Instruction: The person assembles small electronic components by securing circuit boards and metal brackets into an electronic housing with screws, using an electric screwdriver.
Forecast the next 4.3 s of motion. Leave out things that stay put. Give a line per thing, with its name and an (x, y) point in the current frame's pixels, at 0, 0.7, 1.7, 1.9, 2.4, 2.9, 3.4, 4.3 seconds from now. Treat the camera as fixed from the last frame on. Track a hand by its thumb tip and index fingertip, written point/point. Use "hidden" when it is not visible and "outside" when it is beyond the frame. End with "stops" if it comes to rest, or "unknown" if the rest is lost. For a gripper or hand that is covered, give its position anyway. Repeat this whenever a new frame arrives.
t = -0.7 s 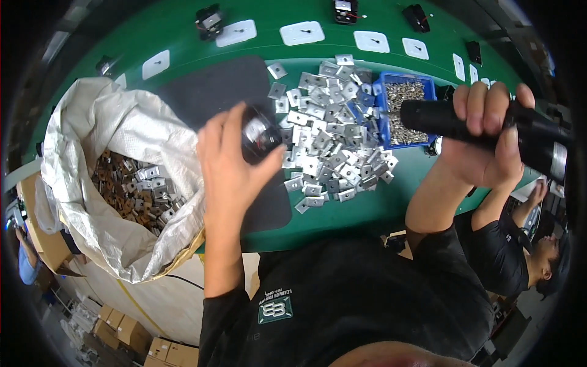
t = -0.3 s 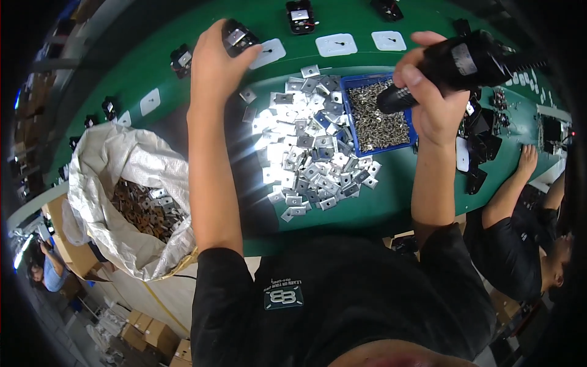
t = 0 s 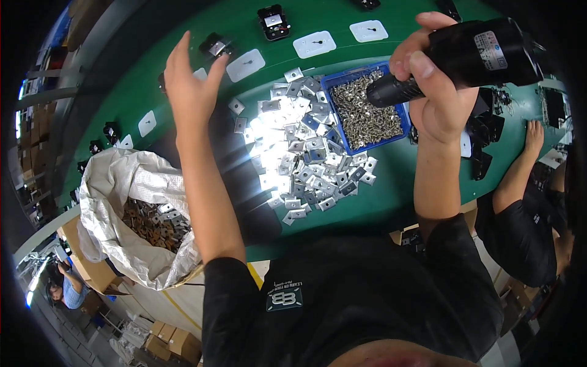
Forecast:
black electric screwdriver: (454, 60) (460, 71) (512, 90) (519, 88) (515, 86) (512, 87) (450, 119) (314, 188)
black electronic housing: (367, 3) (367, 3) (367, 3) (367, 3) (367, 3) (335, 1) (217, 182) (211, 186)
silver metal bracket: (237, 106) (233, 113) (248, 78) (307, 10) outside (323, 1) (218, 177) (211, 186)
left hand: (220, 56)/(190, 35) (233, 125)/(234, 104) (242, 86)/(236, 80) (302, 16)/(289, 13) outside outside (206, 175)/(200, 162) (285, 201)/(272, 197)
right hand: (417, 66)/(416, 15) (439, 70)/(432, 22) (485, 98)/(471, 25) (479, 93)/(477, 31) (472, 90)/(462, 31) (464, 93)/(454, 29) (504, 137)/(478, 39) (385, 249)/(326, 102)

